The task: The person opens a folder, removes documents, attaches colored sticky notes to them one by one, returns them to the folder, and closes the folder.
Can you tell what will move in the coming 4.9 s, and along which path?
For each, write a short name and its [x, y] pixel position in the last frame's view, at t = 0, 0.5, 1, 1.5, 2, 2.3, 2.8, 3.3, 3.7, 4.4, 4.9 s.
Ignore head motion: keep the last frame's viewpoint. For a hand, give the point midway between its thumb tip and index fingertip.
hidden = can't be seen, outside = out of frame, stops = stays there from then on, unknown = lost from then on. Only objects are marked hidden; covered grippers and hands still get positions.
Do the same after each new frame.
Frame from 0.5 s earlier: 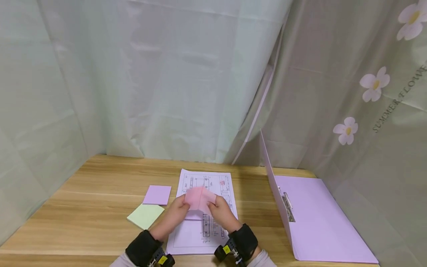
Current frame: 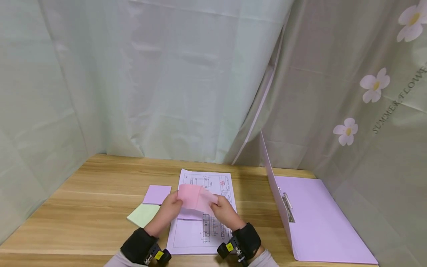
pink sticky note pad: [189, 196] [164, 183] [152, 177] [128, 182] [126, 188] [131, 190] [128, 193] stops
single pink sticky note: [207, 202] [219, 196] [213, 204] [209, 204] [207, 205] [207, 207] [211, 209] stops
left hand: [177, 197] [154, 188] [143, 183] [120, 185] [114, 188] [109, 184] [156, 182] [202, 208] [203, 209] [197, 210] [198, 209]
right hand: [199, 201] [211, 197] [209, 205] [206, 205] [204, 207] [202, 210] [207, 206] [205, 208] [205, 208] [212, 209] [214, 208]

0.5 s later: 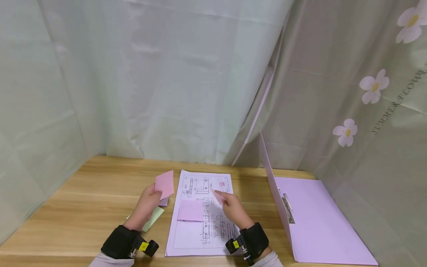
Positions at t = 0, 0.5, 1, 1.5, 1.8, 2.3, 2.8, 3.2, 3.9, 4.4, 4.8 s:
pink sticky note pad: [164, 184] [151, 178] [126, 183] [124, 189] [129, 191] [127, 195] stops
single pink sticky note: [219, 197] [212, 205] [209, 205] [207, 206] [207, 208] [210, 210] [211, 212] stops
left hand: [154, 189] [142, 184] [120, 186] [114, 189] [109, 185] [156, 183] [201, 209] [203, 210] [197, 211] [198, 210] [200, 220]
right hand: [211, 198] [209, 206] [206, 206] [204, 208] [202, 211] [207, 207] [205, 209] [205, 209] [212, 210] [214, 209] [216, 209]

